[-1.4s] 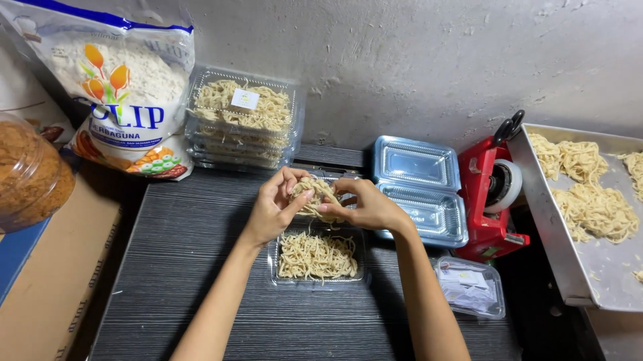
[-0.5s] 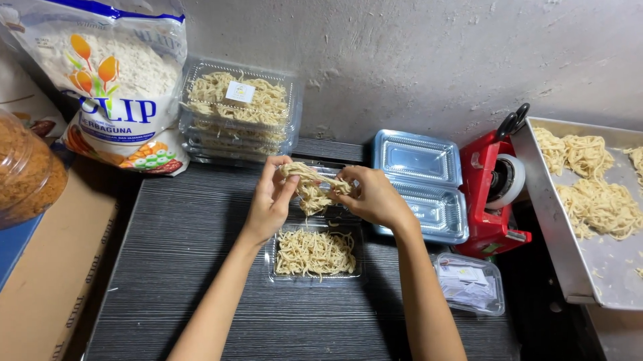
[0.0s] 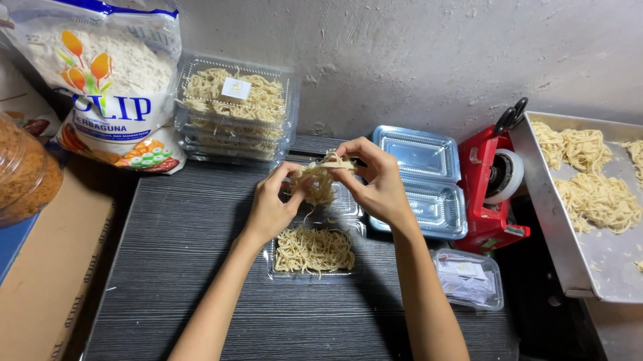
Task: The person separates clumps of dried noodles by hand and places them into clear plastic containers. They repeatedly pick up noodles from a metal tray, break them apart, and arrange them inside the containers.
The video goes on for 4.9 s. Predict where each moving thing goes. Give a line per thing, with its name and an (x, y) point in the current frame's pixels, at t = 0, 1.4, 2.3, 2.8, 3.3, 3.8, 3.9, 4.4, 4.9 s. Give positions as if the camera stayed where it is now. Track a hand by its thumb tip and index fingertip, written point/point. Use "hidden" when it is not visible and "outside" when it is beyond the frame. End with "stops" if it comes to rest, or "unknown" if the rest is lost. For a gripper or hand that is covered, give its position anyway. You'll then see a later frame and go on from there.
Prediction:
clump of pale noodles: (318, 182) (321, 190) (331, 180) (324, 190) (345, 177) (365, 179) (354, 183) (323, 196) (321, 204)
left hand: (308, 185)/(307, 175) (318, 186)/(313, 171) (315, 203)/(321, 170) (323, 199)/(324, 186) (328, 209)/(327, 191) (322, 208)/(322, 184) (327, 214)/(326, 178) (331, 213)/(330, 191) (334, 206)/(334, 202)
right hand: (329, 170)/(334, 156) (329, 175)/(326, 166) (357, 159)/(355, 146) (316, 219)/(311, 169) (346, 163)/(344, 159) (379, 171)/(377, 167) (361, 175)/(358, 170) (335, 196)/(328, 174) (339, 232)/(341, 206)

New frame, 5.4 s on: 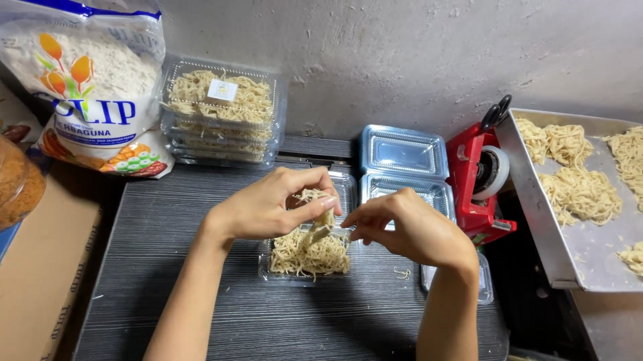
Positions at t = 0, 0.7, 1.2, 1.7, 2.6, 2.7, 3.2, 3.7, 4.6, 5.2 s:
clump of pale noodles: (318, 211) (320, 212) (315, 211) (290, 210) (316, 232) (312, 226) (310, 232) (312, 232) (308, 229) (312, 234)
left hand: (335, 201)/(327, 208) (331, 232)/(342, 209) (314, 229)/(330, 200) (294, 218)/(297, 192) (315, 231)/(322, 222) (308, 223)/(315, 215) (303, 225)/(316, 218) (312, 216)/(315, 213) (320, 233)/(322, 229) (317, 221)/(319, 220)
right hand: (352, 236)/(349, 234) (335, 254)/(340, 229) (324, 221)/(325, 213) (369, 223)/(364, 228) (314, 246)/(316, 233) (315, 246)/(318, 237) (325, 252)/(326, 229) (321, 247)/(320, 225) (340, 224)/(332, 217) (331, 235)/(323, 228)

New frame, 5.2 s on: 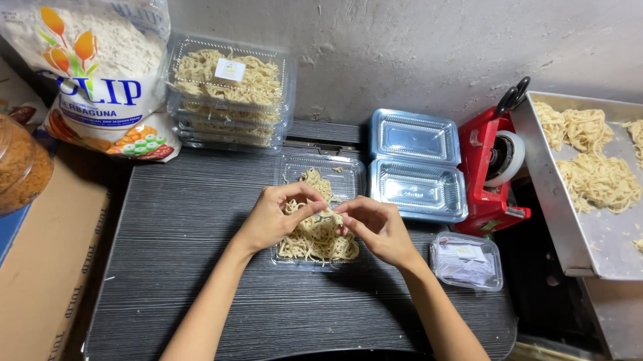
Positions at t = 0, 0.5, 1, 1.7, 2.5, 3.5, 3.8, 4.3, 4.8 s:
clump of pale noodles: (320, 219) (309, 200) (299, 189) (298, 205) (305, 200) (331, 207) (331, 207) (326, 219) (343, 213)
left hand: (326, 206)/(328, 204) (301, 179)/(303, 182) (288, 170)/(293, 175) (326, 208)/(328, 206) (302, 208)/(324, 176) (330, 217)/(331, 200) (329, 204)/(330, 194) (334, 206)/(335, 199) (337, 227)/(337, 213)
right hand: (340, 220)/(332, 213) (361, 224)/(353, 229) (403, 227)/(397, 239) (334, 237)/(340, 217) (340, 222)/(347, 223) (338, 212)/(337, 199) (343, 208)/(340, 198) (322, 230)/(322, 215) (352, 202)/(348, 198)

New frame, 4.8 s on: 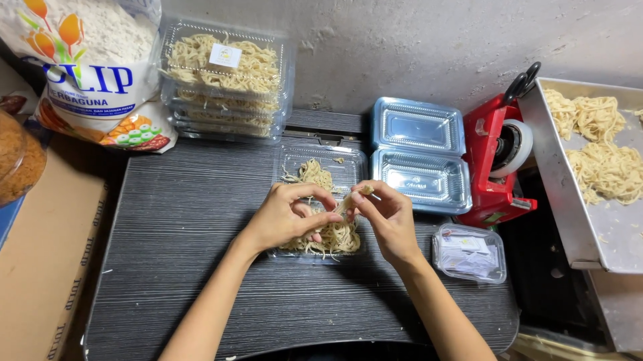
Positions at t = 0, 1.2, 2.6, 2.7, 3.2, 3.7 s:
clump of pale noodles: (344, 206) (303, 193) (291, 172) (282, 171) (274, 168) (322, 187)
left hand: (337, 220)/(338, 206) (303, 176)/(308, 175) (275, 153)/(280, 149) (263, 149)/(268, 142) (257, 151)/(264, 145) (317, 173)/(324, 168)
right hand: (353, 194)/(349, 190) (354, 207)/(346, 201) (406, 214)/(403, 227) (427, 214)/(424, 227) (360, 212)/(365, 230) (325, 218)/(323, 205)

